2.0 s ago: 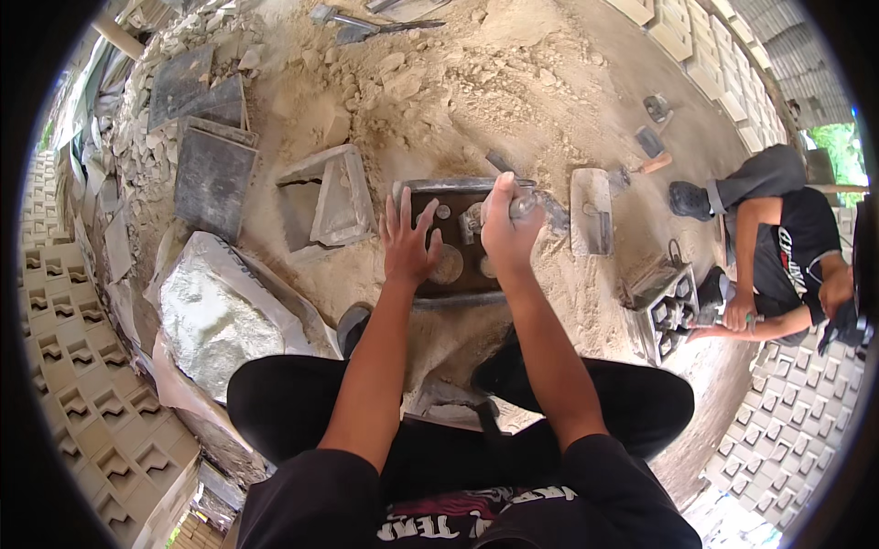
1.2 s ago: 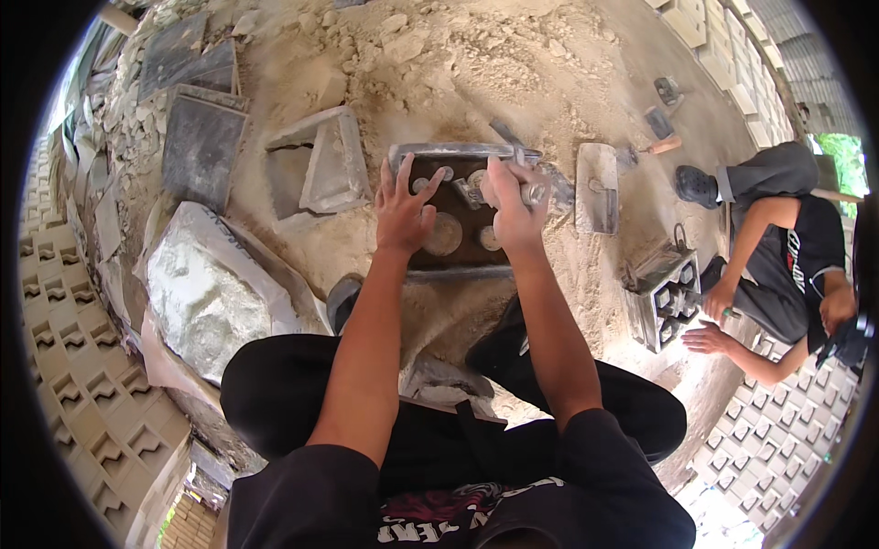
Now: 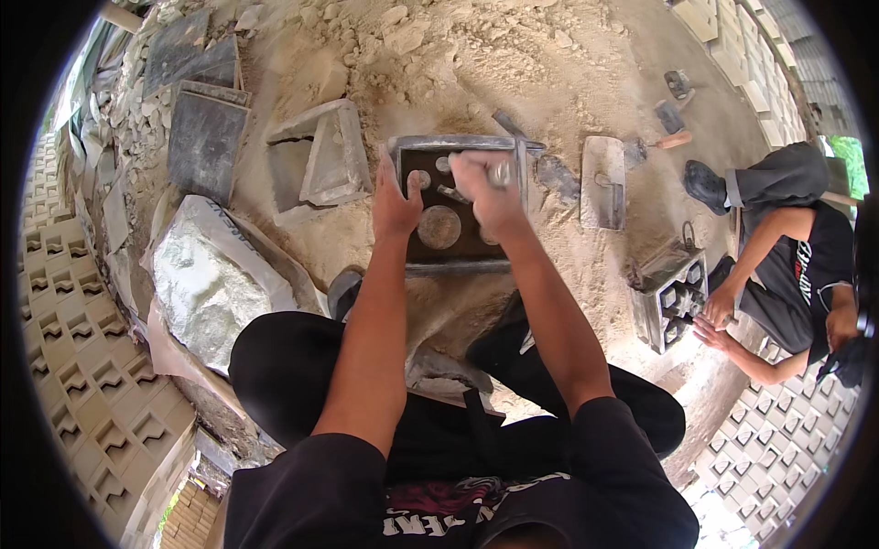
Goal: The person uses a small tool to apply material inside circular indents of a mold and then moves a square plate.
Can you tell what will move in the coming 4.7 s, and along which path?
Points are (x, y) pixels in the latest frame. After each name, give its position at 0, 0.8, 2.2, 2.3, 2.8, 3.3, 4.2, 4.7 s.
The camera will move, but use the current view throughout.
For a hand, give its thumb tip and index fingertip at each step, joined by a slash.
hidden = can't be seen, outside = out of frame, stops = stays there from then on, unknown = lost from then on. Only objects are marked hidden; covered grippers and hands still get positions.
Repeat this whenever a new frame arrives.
T-shaped metal tamping tool: (486, 180) (530, 206) (527, 129) (516, 140) (496, 132) (435, 119) (477, 136) (548, 155)
right hand: (452, 160)/(463, 189) (528, 183)/(541, 215) (509, 96)/(520, 134) (487, 112)/(500, 146) (460, 121)/(481, 140) (404, 121)/(418, 136) (445, 127)/(460, 146) (525, 124)/(523, 156)

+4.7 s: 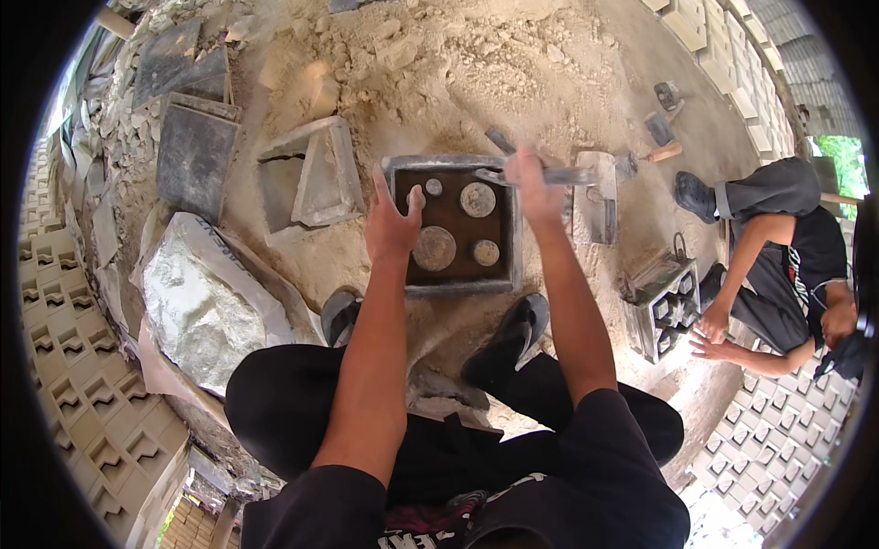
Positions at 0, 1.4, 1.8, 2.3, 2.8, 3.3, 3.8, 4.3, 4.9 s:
T-shaped metal tamping tool: (541, 176) (524, 229) (514, 229) (498, 155) (480, 181) (466, 204) (433, 154) (482, 212) (506, 230)
right hand: (519, 144)/(517, 176) (516, 196)/(516, 228) (504, 191)/(490, 217) (483, 116)/(475, 161) (454, 150)/(460, 187) (431, 196)/(449, 217) (397, 146)/(410, 171) (446, 206)/(465, 224) (485, 220)/(497, 239)

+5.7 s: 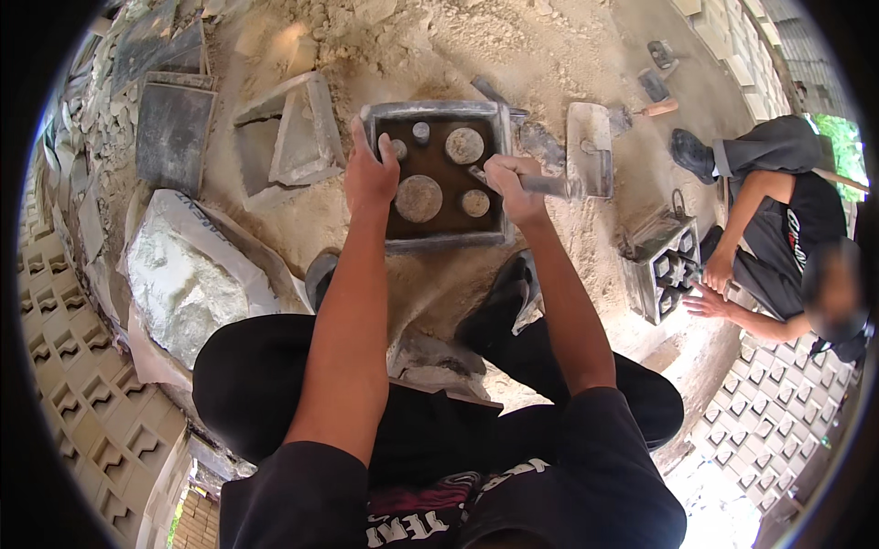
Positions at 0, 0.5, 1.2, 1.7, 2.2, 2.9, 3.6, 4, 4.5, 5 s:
T-shaped metal tamping tool: (525, 183) (502, 171) (458, 98) (411, 74) (457, 99) (458, 96) (435, 87) (369, 87) (344, 123) (344, 122)
left hand: (385, 137)/(355, 119) (387, 138)/(356, 119) (385, 137)/(352, 118) (401, 138)/(351, 123) (376, 145)/(353, 124) (372, 147)/(356, 122) (389, 122)/(366, 88) (415, 70)/(408, 91) (356, 65)/(345, 106) (337, 54)/(334, 92)
right hand: (500, 156)/(507, 181) (474, 135)/(469, 164) (418, 66)/(436, 108) (372, 71)/(411, 92) (428, 89)/(439, 111) (415, 77)/(435, 110) (400, 95)/(454, 105) (437, 96)/(485, 82) (583, 144)/(597, 149) (587, 154)/(603, 157)

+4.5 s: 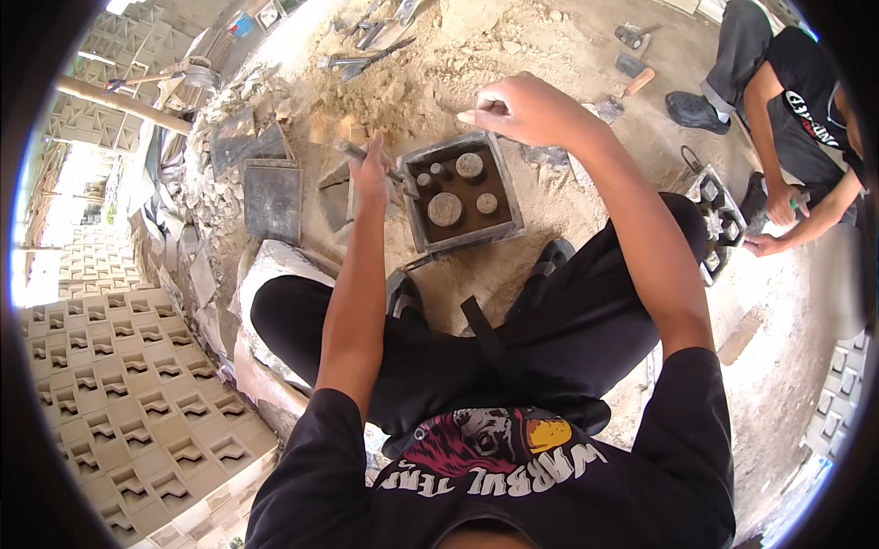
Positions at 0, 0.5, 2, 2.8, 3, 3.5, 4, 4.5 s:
T-shaped metal tamping tool: (376, 166) (376, 165) (390, 191) (396, 181) (387, 199) (424, 200) (444, 218) (470, 203)
left hand: (373, 132)/(374, 156) (361, 128)/(365, 149) (387, 158)/(402, 179) (387, 136)/(401, 164) (350, 119)/(376, 138) (365, 118)/(355, 123) (404, 138)/(387, 138) (447, 132)/(429, 127)
right hand: (471, 119)/(499, 119) (499, 127)/(525, 126) (475, 123)/(492, 115) (415, 198)/(416, 171) (374, 204)/(391, 208) (402, 197)/(420, 218) (417, 221)/(436, 230) (447, 201)/(466, 219)

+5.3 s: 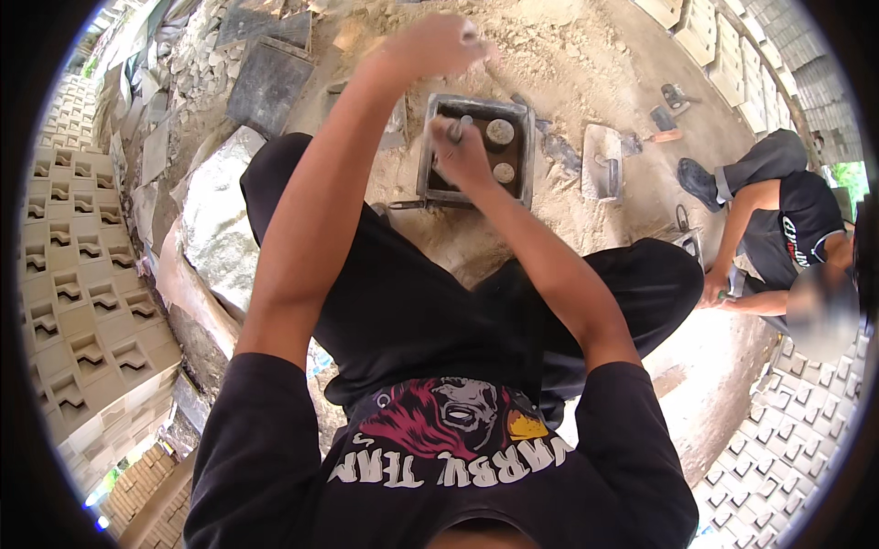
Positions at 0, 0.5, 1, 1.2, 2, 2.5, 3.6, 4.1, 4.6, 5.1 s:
T-shaped metal tamping tool: (452, 137) (438, 135) (445, 116) (426, 117) (436, 88) (452, 74) (501, 94) (514, 105) (514, 109) (527, 115)
left hand: (470, 57)/(440, 48) (431, 12)/(400, 18) (432, 8)/(398, 16) (415, 12)/(383, 25) outside/(376, 18) (418, 8)/(384, 20) (477, 25)/(442, 22) (504, 30)/(470, 22) (519, 38)/(481, 26) (520, 46)/(483, 30)
right hand: (411, 132)/(425, 157) (417, 102)/(425, 135) (420, 71)/(432, 108) (407, 78)/(418, 110) (423, 53)/(434, 81) (436, 47)/(441, 57) (495, 78)/(502, 77) (502, 95)/(512, 91) (504, 100)/(517, 101) (514, 105)/(530, 107)

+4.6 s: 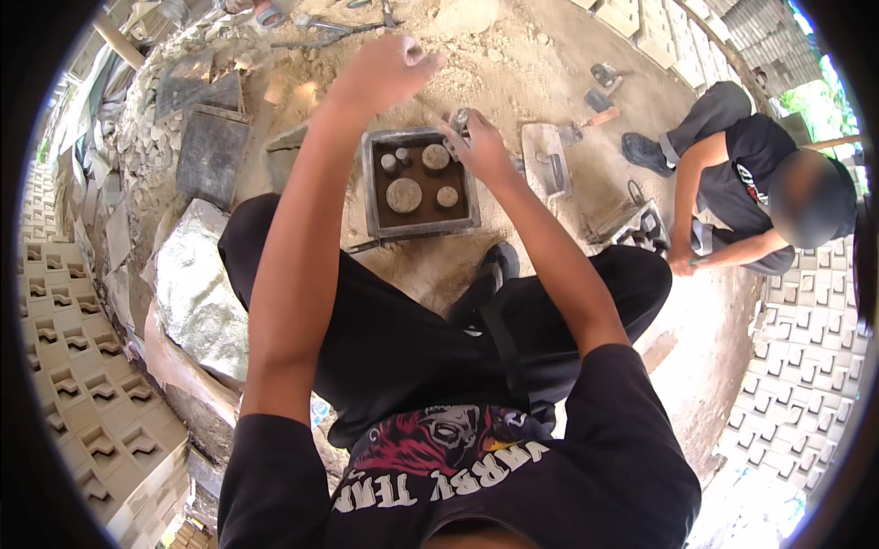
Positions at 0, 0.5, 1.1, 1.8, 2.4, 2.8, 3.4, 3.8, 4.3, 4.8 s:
T-shaped metal tamping tool: (459, 129) (473, 132) (488, 145) (479, 161) (468, 176) (479, 173) (471, 151) (461, 159) (442, 173) (448, 168)
left hand: (447, 63)/(411, 56) (451, 69)/(414, 58) (444, 83)/(410, 73) (454, 90)/(419, 75) (453, 94)/(422, 80) (459, 94)/(423, 75) (448, 92)/(413, 75) (453, 94)/(422, 78) (454, 93)/(420, 75) (451, 99)/(419, 85)
right hand: (447, 122)/(461, 120) (458, 125)/(475, 123) (473, 137)/(488, 136) (469, 156)/(479, 150) (459, 174)/(469, 164) (468, 170)/(474, 164) (474, 131)/(477, 130) (457, 142)/(469, 141) (430, 164)/(439, 159) (435, 157)/(444, 152)

